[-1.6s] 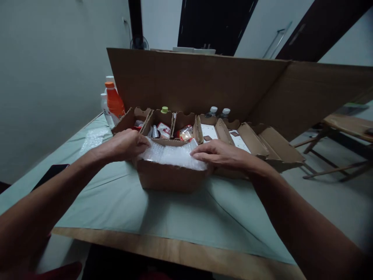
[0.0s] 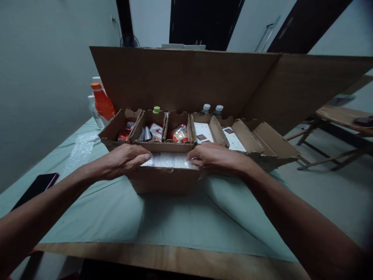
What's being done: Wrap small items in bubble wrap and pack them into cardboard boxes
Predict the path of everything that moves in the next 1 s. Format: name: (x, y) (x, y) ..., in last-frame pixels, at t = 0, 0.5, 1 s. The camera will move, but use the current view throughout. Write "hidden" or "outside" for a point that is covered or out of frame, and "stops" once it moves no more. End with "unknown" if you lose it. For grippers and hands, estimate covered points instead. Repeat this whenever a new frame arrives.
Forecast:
folded bubble wrap sheet: hidden (163, 160) (121, 203)
open cardboard box with small packages: (167, 172) (163, 173) (113, 222)

